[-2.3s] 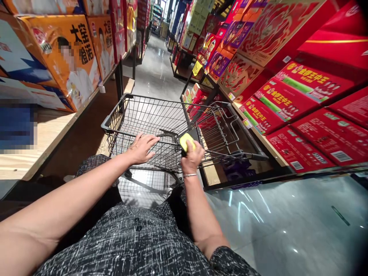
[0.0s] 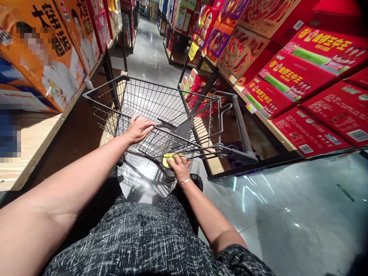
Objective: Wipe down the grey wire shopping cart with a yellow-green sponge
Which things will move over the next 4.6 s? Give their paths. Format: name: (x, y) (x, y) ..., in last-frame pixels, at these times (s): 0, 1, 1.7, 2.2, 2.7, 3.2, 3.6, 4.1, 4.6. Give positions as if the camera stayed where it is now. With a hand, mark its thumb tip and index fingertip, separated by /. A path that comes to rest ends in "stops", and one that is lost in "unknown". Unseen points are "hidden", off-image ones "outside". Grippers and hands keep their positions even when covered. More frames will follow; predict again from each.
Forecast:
grey wire shopping cart: (166, 124) (159, 124) (152, 119) (150, 115) (148, 113) (144, 109) (142, 110) (144, 109) (138, 104)
yellow-green sponge: (169, 160) (191, 157) (158, 143) (177, 144) (181, 169) (180, 121) (188, 116) (198, 112) (156, 120)
left hand: (153, 127)/(156, 127) (157, 129)/(160, 128) (158, 140)/(165, 131) (163, 148)/(171, 136) (160, 144)/(166, 138) (182, 143)/(177, 142) (174, 146)/(163, 142) (154, 129)/(145, 111) (145, 124)/(139, 106)
right hand: (173, 163)/(168, 160) (192, 162)/(186, 155) (165, 149)/(157, 141) (190, 151)/(172, 137) (186, 174)/(177, 168) (189, 117)/(176, 118) unknown

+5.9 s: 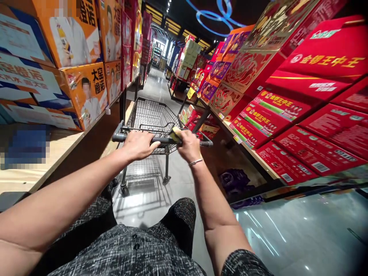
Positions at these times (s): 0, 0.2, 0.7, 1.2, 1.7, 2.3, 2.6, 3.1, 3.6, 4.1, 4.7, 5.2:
grey wire shopping cart: (154, 126) (155, 126) (151, 128) (155, 132) (161, 134) (172, 144) (173, 151) (169, 146) (166, 148) stops
yellow-green sponge: (176, 136) (202, 137) (195, 139) (183, 148) (181, 155) (180, 151) (172, 141) (153, 139) (148, 129) (144, 120) (159, 128) (159, 139)
left hand: (160, 141)/(152, 140) (160, 144)/(151, 140) (147, 133)/(137, 133) (131, 122)/(129, 115) (153, 135)/(153, 130) (144, 158)/(149, 155) (137, 156)/(148, 149) (148, 142)/(140, 130) (128, 134)/(133, 120) (129, 125)/(132, 115) (128, 115)/(134, 106) (124, 111)/(134, 100)
right hand: (181, 143)/(176, 132) (201, 142)/(200, 135) (195, 146)/(194, 139) (184, 155)/(183, 144) (172, 166)/(176, 150) (186, 159)/(179, 146) (173, 151)/(172, 138) (151, 141)/(154, 135) unknown

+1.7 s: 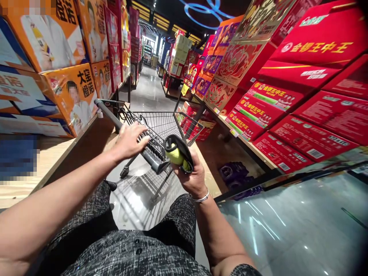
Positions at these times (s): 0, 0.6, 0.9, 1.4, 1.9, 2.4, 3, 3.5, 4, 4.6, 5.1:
grey wire shopping cart: (156, 134) (168, 143) (170, 151) (166, 145) (163, 148) (162, 147) (162, 148) (161, 148) (160, 146) (156, 145) (157, 148)
yellow-green sponge: (178, 154) (178, 150) (169, 141) (149, 140) (144, 130) (138, 121) (155, 128) (156, 139) (167, 110) (163, 152) (163, 154)
left hand: (148, 136)/(148, 131) (140, 161)/(146, 157) (133, 159)/(144, 150) (144, 144)/(134, 132) (123, 137)/(126, 123) (124, 128)/(126, 117) (122, 118)/(127, 107) (117, 113)/(127, 101) (122, 110)/(131, 99) (137, 124)/(140, 124) (134, 124)/(138, 115)
right hand: (170, 167)/(172, 150) (184, 157)/(177, 145) (170, 150)/(169, 138) (148, 142)/(150, 135) unknown

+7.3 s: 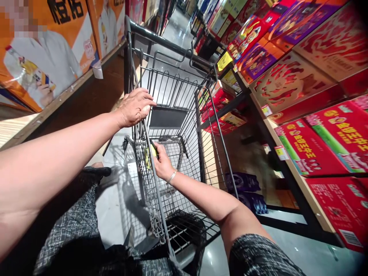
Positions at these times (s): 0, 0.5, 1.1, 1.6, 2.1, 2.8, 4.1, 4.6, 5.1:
grey wire shopping cart: (175, 153) (174, 150) (173, 153) (170, 151) (171, 151) (170, 148) hidden hidden (172, 155)
yellow-green sponge: (151, 156) (180, 146) (208, 136) (181, 171) (181, 176) (181, 183) (160, 215) (190, 211) (222, 206)

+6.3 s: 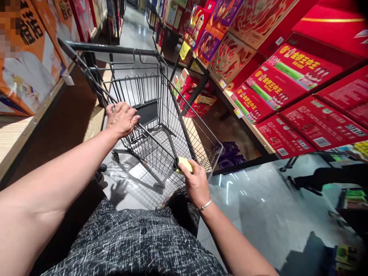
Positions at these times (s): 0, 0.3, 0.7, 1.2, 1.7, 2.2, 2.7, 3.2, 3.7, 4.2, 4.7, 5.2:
grey wire shopping cart: (158, 126) (162, 126) (169, 129) (170, 129) (168, 137) (156, 136) (140, 130) (136, 129) (154, 132) (161, 132) (162, 130) (163, 129)
yellow-green sponge: (183, 165) (199, 162) (176, 136) (176, 133) (186, 138) (178, 137) (108, 136) (57, 120) (133, 149) (66, 127) (155, 137) (152, 136)
left hand: (139, 116)/(137, 114) (149, 127)/(148, 121) (159, 136)/(162, 127) (121, 101)/(118, 93) (109, 110)/(109, 104) (91, 117)/(93, 117) (15, 99)/(65, 101) outside/(59, 99) (66, 143)/(69, 108) (46, 127)/(57, 110) (78, 134)/(86, 115) (92, 138)/(98, 114)
right hand: (190, 176)/(179, 165) (203, 172)/(195, 158) (180, 146)/(173, 133) (183, 144)/(174, 129) (188, 148)/(184, 133) (181, 149)/(177, 132) (125, 144)/(103, 127) (52, 141)/(7, 137) (132, 158)/(122, 158) (75, 142)/(45, 140) (161, 148)/(150, 133) (162, 146)/(149, 133)

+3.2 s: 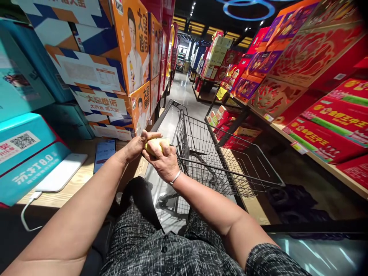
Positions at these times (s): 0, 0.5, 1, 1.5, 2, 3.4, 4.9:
grey wire shopping cart: (204, 156) (208, 159) (213, 160) (214, 158) (215, 157) (214, 158) (211, 158)
yellow-green sponge: (156, 146) (187, 171) (159, 150) (207, 163) (204, 163) (192, 172) (267, 176)
left hand: (145, 129)/(162, 135) (155, 160)/(163, 139) (151, 149)/(157, 140) (163, 155)/(169, 144) (168, 158)/(176, 143) (183, 167)/(192, 158) (197, 176)/(204, 161)
right hand: (151, 158)/(139, 153) (186, 179)/(179, 177) (160, 160)/(151, 156) (212, 174)/(204, 160) (212, 173)/(202, 160) (192, 179)/(187, 175) (264, 184)/(262, 172)

